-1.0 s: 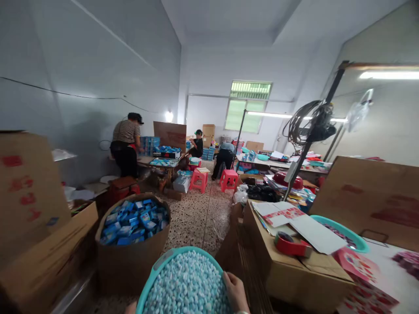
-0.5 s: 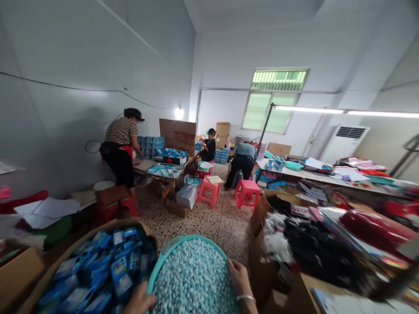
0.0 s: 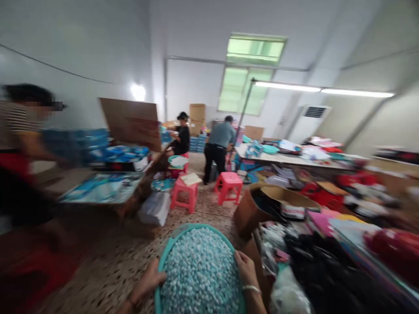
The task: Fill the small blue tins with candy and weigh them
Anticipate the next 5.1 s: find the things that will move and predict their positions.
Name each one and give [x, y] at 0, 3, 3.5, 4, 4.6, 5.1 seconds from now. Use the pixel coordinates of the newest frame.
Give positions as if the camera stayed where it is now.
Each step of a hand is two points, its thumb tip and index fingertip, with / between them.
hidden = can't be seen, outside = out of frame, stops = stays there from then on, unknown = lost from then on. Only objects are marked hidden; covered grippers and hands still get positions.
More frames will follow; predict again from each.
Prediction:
teal basin of blue candy: [200, 272] [296, 154] [334, 161] [366, 177] outside outside
left hand: [168, 275]/[171, 267] [292, 153]/[292, 155] unknown
right hand: [236, 251]/[234, 259] [308, 161]/[305, 162] [343, 169]/[339, 170] [377, 185]/[371, 187] outside outside

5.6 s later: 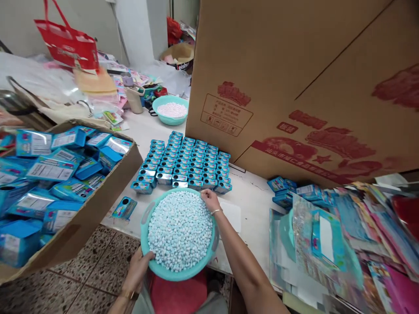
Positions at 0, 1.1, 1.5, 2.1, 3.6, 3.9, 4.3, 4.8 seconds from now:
small blue candy tin: hidden hidden hidden hidden [186, 284] [196, 296] [161, 279] [162, 237]
small blue candy tin: hidden hidden hidden hidden [171, 244] [181, 258] [161, 260] [162, 225]
right hand: [202, 194]/[202, 196] [231, 235]/[228, 232] [230, 268]/[227, 255] [193, 252]/[194, 240] [182, 299]/[188, 277] [189, 311]/[201, 286] [174, 299]/[176, 253] [194, 220]/[200, 205]

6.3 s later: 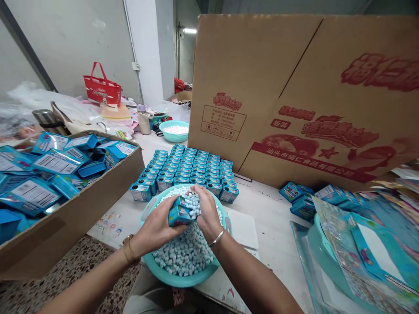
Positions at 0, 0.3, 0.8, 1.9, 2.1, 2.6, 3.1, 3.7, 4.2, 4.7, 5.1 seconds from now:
small blue candy tin: [179, 216] [180, 217] [179, 219] [153, 223] [151, 229] [174, 223] [180, 214] stops
small blue candy tin: [179, 204] [180, 205] [178, 206] [162, 207] [161, 213] [173, 211] [179, 201] [179, 201] [176, 200] [177, 201] [180, 200]
left hand: [184, 224]/[182, 194] [184, 223]/[182, 195] [181, 222]/[179, 195] [159, 235]/[155, 200] [159, 240]/[157, 204] [168, 231]/[176, 208] [184, 219]/[178, 192] [183, 217]/[181, 190] [182, 218]/[179, 192] [181, 222]/[174, 194] [187, 223]/[178, 196]
right hand: [196, 185]/[192, 189] [202, 183]/[192, 190] [203, 183]/[189, 190] [194, 212]/[194, 200] [193, 212]/[193, 201] [192, 202]/[189, 201] [194, 183]/[192, 187] [191, 181]/[189, 188] [189, 181]/[186, 185] [199, 183]/[193, 187] [199, 187]/[188, 188]

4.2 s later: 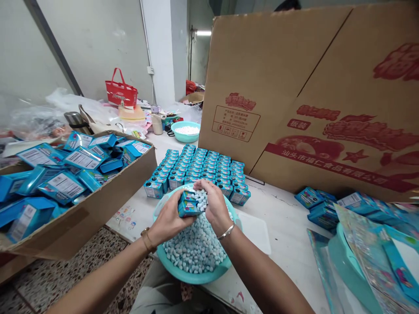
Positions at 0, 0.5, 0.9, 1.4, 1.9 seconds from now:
small blue candy tin: [189, 209] [186, 212] [189, 211] [197, 210] [193, 216]
small blue candy tin: [188, 197] [189, 199] [193, 198] [200, 198] [199, 203]
left hand: [193, 216]/[191, 189] [193, 219]/[187, 191] [199, 220]/[190, 194] [202, 218]/[194, 192] [198, 228]/[193, 195]
right hand: [202, 179]/[199, 183] [211, 182]/[205, 186] [212, 186]/[200, 186] [220, 184]/[207, 183] [221, 192]/[208, 191]

